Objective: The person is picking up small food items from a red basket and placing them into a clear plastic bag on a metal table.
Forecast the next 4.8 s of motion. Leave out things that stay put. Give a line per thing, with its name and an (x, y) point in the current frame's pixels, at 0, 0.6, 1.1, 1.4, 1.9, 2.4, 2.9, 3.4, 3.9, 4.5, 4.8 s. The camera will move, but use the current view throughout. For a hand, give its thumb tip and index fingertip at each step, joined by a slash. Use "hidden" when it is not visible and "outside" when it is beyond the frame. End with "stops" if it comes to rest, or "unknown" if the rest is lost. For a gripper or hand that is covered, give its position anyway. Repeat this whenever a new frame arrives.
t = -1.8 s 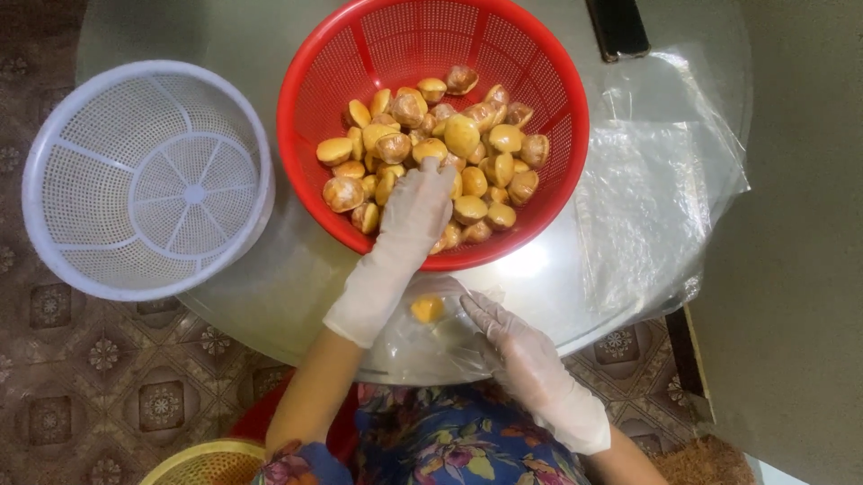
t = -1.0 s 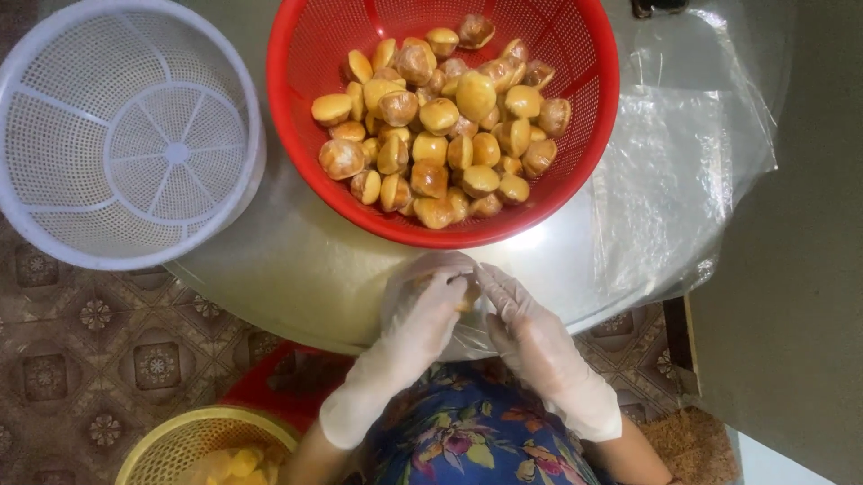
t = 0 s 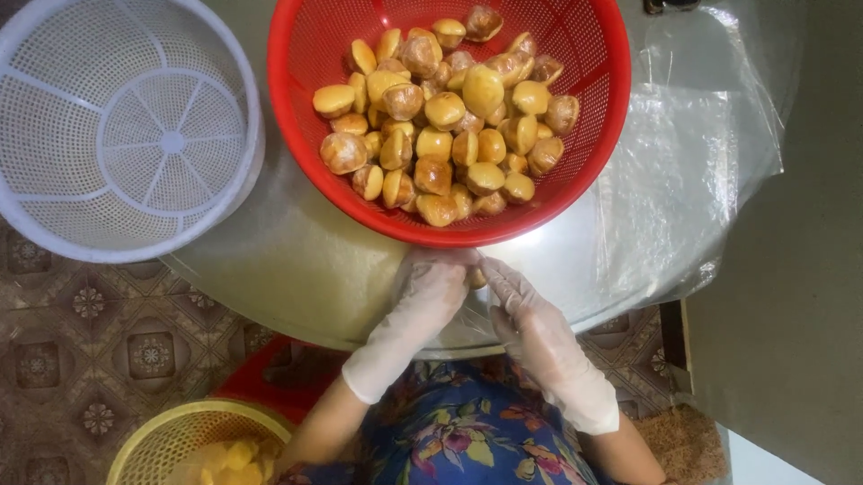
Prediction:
clear plastic bag: (448, 300) (450, 301) (451, 301) (451, 301) (452, 305) (439, 306) (436, 308) (436, 307) (429, 294) (438, 299) (437, 300)
round golden pastry: (475, 276) (471, 269) hidden hidden hidden (457, 267) (457, 267) (457, 267) (457, 267) hidden hidden
browned round pastry: (433, 176) (433, 176) (433, 176) (433, 176) (433, 176) hidden hidden hidden (453, 307) (473, 288) (476, 287)
left hand: (462, 286)/(462, 281) (456, 272)/(466, 262) (457, 279)/(468, 279) (435, 282)/(442, 276) (454, 288)/(472, 281) (444, 189)/(428, 167) (427, 178)/(440, 164) (441, 188)/(446, 160) (460, 325)/(461, 291) (466, 303)/(471, 290) (466, 290)/(471, 281)

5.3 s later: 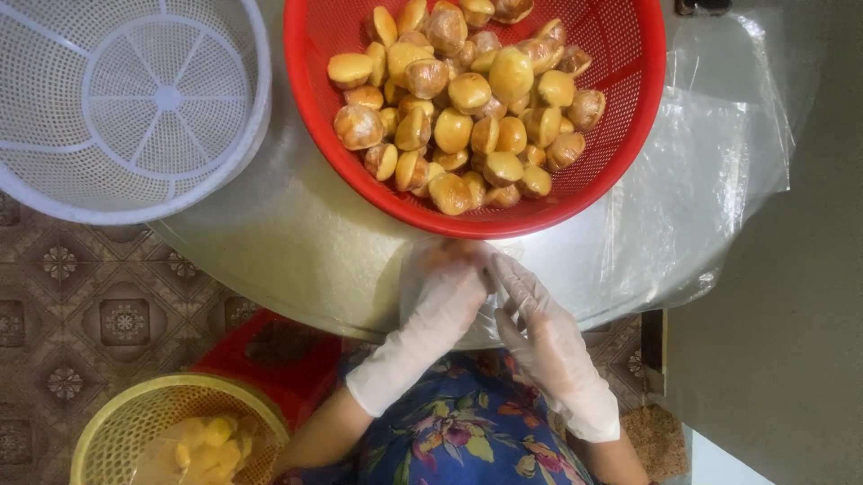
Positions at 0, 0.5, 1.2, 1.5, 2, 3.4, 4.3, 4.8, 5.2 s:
clear plastic bag: (448, 290) (450, 290) (453, 305) (455, 302) (457, 303) (456, 291) (465, 295) stops
round yellow pastry: (503, 168) (503, 168) (503, 168) (511, 168) (521, 175) (472, 293) (469, 278) stops
left hand: (473, 277)/(478, 270) (469, 282)/(486, 271) (486, 209)/(497, 203) (521, 177)/(494, 159) (526, 200)/(522, 165) (460, 295)/(472, 271) (443, 282)/(464, 265) (438, 268)/(455, 260) (440, 288)/(454, 271)
right hand: (500, 321)/(493, 261) (500, 318)/(496, 259) (506, 321)/(496, 261) (505, 322)/(498, 259) (505, 320)/(496, 259) (508, 316)/(495, 253) (496, 350)/(471, 319) (478, 343)/(507, 343) (479, 343)/(488, 320)

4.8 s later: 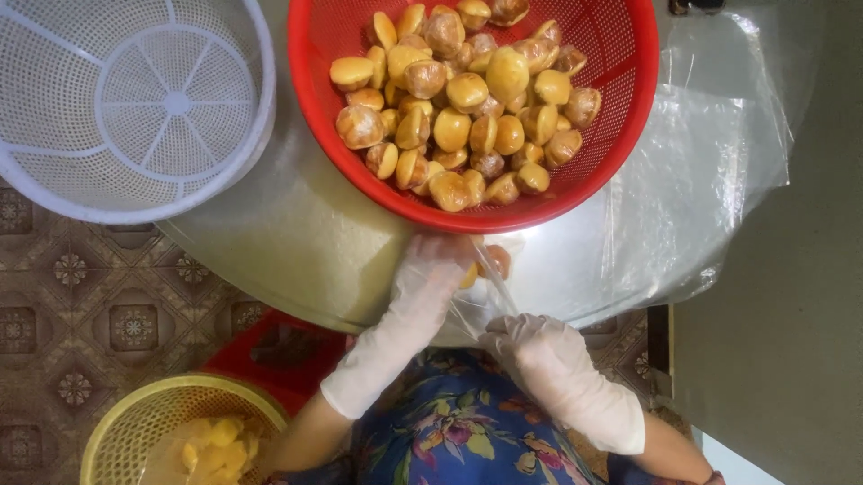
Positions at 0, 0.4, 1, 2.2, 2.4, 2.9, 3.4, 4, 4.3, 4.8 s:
round golden pastry: (483, 133) (483, 133) (483, 133) (488, 145) (484, 149) (464, 299) (444, 286) stops
left hand: (441, 264)/(458, 256) (443, 284)/(457, 267) (447, 299)/(471, 271) (430, 313)/(425, 333) (434, 321)/(425, 339) (436, 313)/(428, 335) (434, 312)/(425, 336) (435, 316)/(427, 338) (434, 318)/(424, 339) (439, 317)/(430, 336)
right hand: (482, 337)/(510, 337) (483, 337)/(491, 315) (485, 346)/(485, 327) (510, 138)/(494, 128) (501, 145)/(489, 130) (460, 307)/(454, 302) (467, 222)/(498, 237) (498, 266)/(489, 263) (522, 284)/(524, 249) (480, 294)/(476, 300)

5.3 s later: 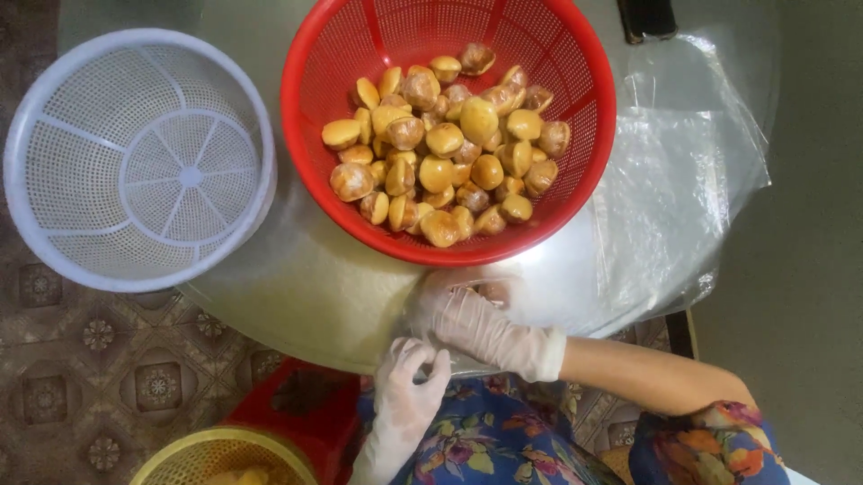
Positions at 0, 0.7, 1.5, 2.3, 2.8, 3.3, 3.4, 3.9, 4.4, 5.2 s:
orange-brown round pastry: (487, 171) (487, 171) (484, 168) (483, 174) (473, 319) hidden hidden hidden hidden (474, 321)
left hand: (440, 352)/(430, 373) (439, 350)/(421, 350) (435, 378)/(472, 341) (432, 389)/(467, 356) (442, 394)/(468, 367) (449, 390)/(470, 371) stops
right hand: (451, 289)/(467, 303) (468, 322)/(459, 324) (478, 169)/(488, 172) (478, 194)/(478, 158) (476, 326)/(474, 339) (471, 302)/(492, 303) (470, 307)/(481, 308) (498, 323)/(506, 311) (486, 291)/(488, 301) (478, 313)/(474, 310)

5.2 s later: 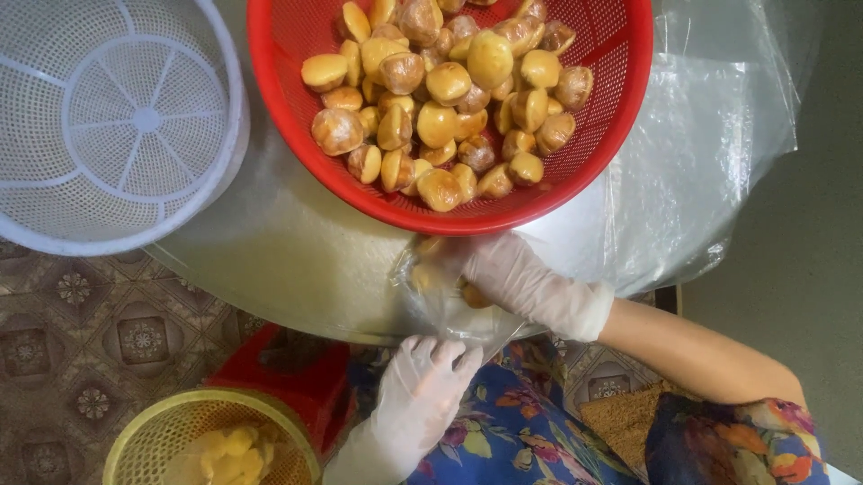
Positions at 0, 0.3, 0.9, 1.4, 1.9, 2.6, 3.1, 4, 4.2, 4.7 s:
round golden pastry: (531, 109) (531, 109) (531, 109) (531, 114) (529, 115) (532, 112) (539, 108) (530, 218) (484, 299) (450, 306)
left hand: (448, 366)/(471, 347) (441, 365)/(468, 344) (456, 381)/(461, 380) (432, 392)/(442, 375) (439, 379)/(449, 388) (452, 366)/(454, 350) (454, 329)/(460, 298) (412, 317)/(433, 269) (418, 320)/(434, 268) (422, 331)/(442, 272)
right hand: (478, 285)/(474, 283) (483, 281)/(484, 284) (562, 104)/(536, 81) (554, 112)/(529, 93) (534, 123)/(514, 102) (539, 136)/(518, 114) (522, 120)/(523, 80) (544, 247)/(510, 200) (481, 321)/(453, 284) (444, 279)/(455, 301)

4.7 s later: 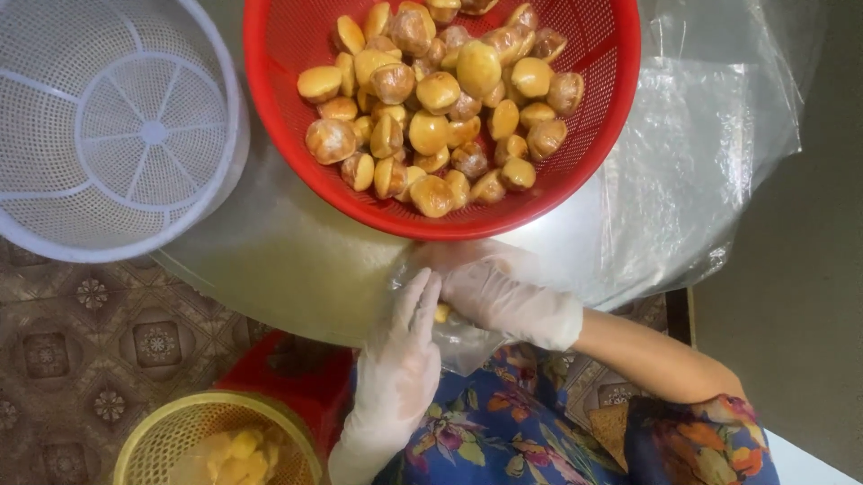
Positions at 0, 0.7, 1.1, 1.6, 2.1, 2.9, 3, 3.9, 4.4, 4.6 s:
left hand: (413, 337)/(432, 280) (422, 352)/(444, 285) (435, 358)/(453, 291) (400, 368)/(449, 335) (427, 361)/(444, 350) (423, 365)/(444, 340) (430, 366)/(443, 337) (412, 285)/(423, 253) (457, 122)/(435, 58) (446, 129)/(440, 60)
right hand: (436, 286)/(446, 308) (424, 278)/(426, 281) (423, 286)/(419, 285) (420, 282)/(431, 279) (458, 253)/(480, 273) (522, 292)/(503, 261) (529, 292)/(509, 260) (522, 309)/(495, 276) (516, 310)/(492, 278) (513, 308)/(491, 276)

